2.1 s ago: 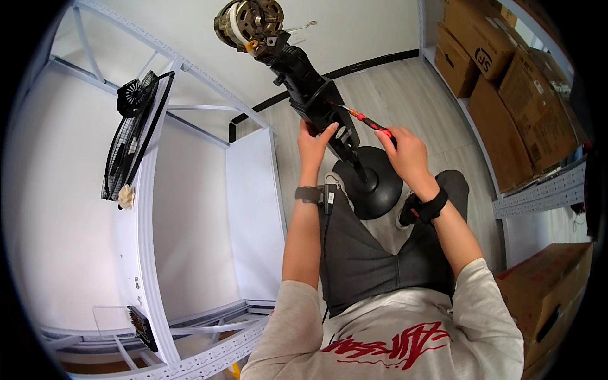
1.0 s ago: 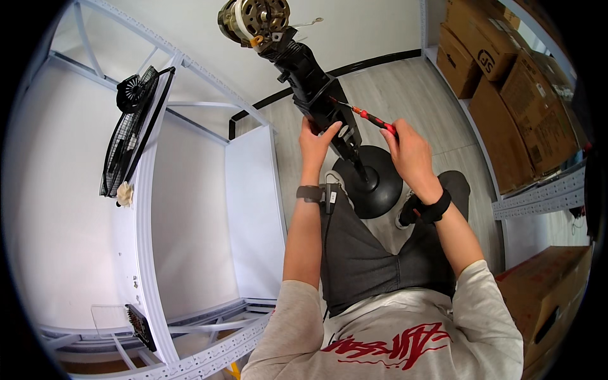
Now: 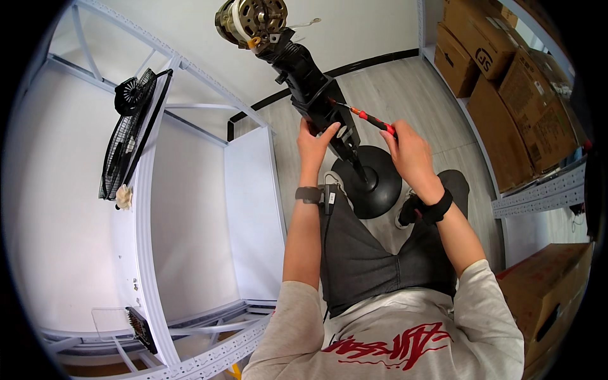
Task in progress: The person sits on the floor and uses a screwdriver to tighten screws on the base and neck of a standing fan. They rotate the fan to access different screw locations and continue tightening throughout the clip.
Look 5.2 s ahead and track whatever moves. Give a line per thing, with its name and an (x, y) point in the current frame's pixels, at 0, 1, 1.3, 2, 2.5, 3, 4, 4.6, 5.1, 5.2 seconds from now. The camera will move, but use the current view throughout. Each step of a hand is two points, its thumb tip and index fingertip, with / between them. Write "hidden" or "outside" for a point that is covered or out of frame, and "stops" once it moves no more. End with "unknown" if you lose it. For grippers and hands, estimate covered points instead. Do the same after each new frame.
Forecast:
red and black screwdriver: (367, 117) (365, 116) (365, 116) (365, 117) (364, 118) (381, 135) (377, 143) stops
right hand: (383, 132)/(393, 133) (385, 124)/(391, 137) (381, 128)/(391, 135) (381, 129)/(390, 140) (381, 127)/(389, 144) (397, 144)/(404, 154) (391, 153)/(395, 156) (387, 153)/(393, 149) stops

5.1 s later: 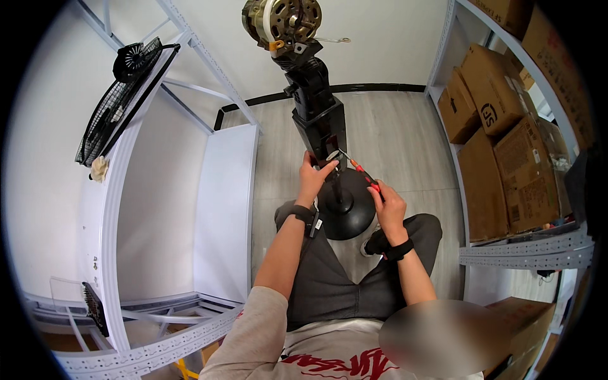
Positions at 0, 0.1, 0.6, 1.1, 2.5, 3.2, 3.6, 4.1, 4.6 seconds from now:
black standing fan: (321, 125) (322, 125) (321, 125) (321, 125) (307, 130) stops
left hand: (336, 161)/(321, 154) (336, 161)/(321, 154) (335, 161)/(321, 153) (336, 162)/(321, 155) (329, 161)/(313, 144) (326, 153)/(312, 134) stops
right hand: (371, 188)/(377, 181) (371, 188)/(377, 182) (371, 188)/(375, 185) (371, 188)/(377, 184) (368, 189)/(375, 182) (364, 186)/(370, 184) (361, 188)/(368, 184) stops

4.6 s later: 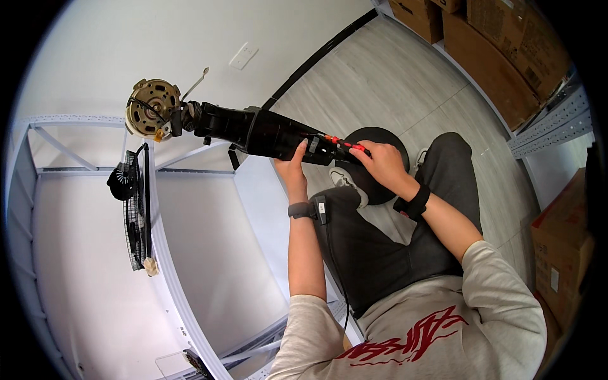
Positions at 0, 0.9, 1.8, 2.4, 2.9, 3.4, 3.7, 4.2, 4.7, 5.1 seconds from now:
black standing fan: (275, 136) (278, 133) (278, 134) (279, 132) (280, 132) (280, 132) (287, 128) (294, 124) stops
red and black screwdriver: (340, 142) (341, 141) (341, 141) (342, 140) (342, 140) (340, 140) (345, 140) (356, 150) (337, 167) (334, 168)
left hand: (305, 143)/(286, 135) (306, 143)/(287, 134) (306, 142)/(287, 134) (306, 141)/(287, 134) (307, 141)/(287, 134) (310, 144)/(287, 137) (322, 150)/(299, 142) (324, 151)/(306, 143) (325, 150)/(309, 142) (325, 150)/(312, 142)
right hand: (353, 153)/(360, 148) (355, 149)/(366, 145) (353, 150)/(366, 150) (355, 145)/(364, 148) (355, 147)/(366, 148) (354, 149)/(367, 149) (358, 146)/(367, 149) (370, 157)/(376, 157) (353, 178)/(360, 173) (349, 182)/(355, 174)

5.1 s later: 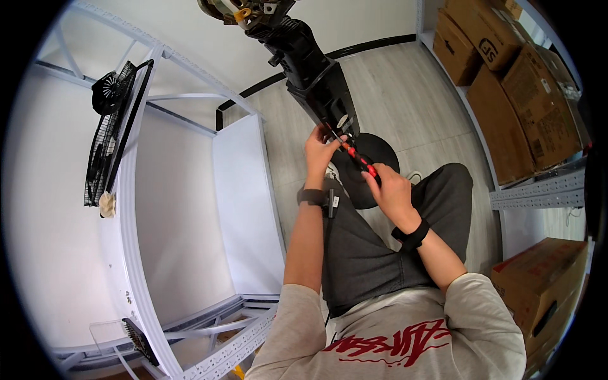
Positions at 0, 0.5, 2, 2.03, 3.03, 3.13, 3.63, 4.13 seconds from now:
black standing fan: (326, 98) (326, 97) (322, 99) (322, 99) (318, 104) (316, 106) (323, 108) (329, 106)
red and black screwdriver: (355, 156) (356, 154) (353, 156) (354, 156) (364, 154) (363, 155) (364, 153) (370, 153)
left hand: (344, 136)/(333, 124) (344, 137)/(333, 125) (342, 138)/(330, 125) (342, 138)/(330, 125) (350, 141)/(329, 135) (348, 142)/(327, 137) (351, 141)/(329, 140) (352, 140)/(334, 133)
right hand: (366, 174)/(374, 169) (366, 174)/(375, 171) (365, 172)/(373, 170) (364, 173)/(373, 171) (378, 165)/(386, 163) (378, 164)/(385, 160) (380, 161)/(380, 163) (386, 160)/(389, 166)

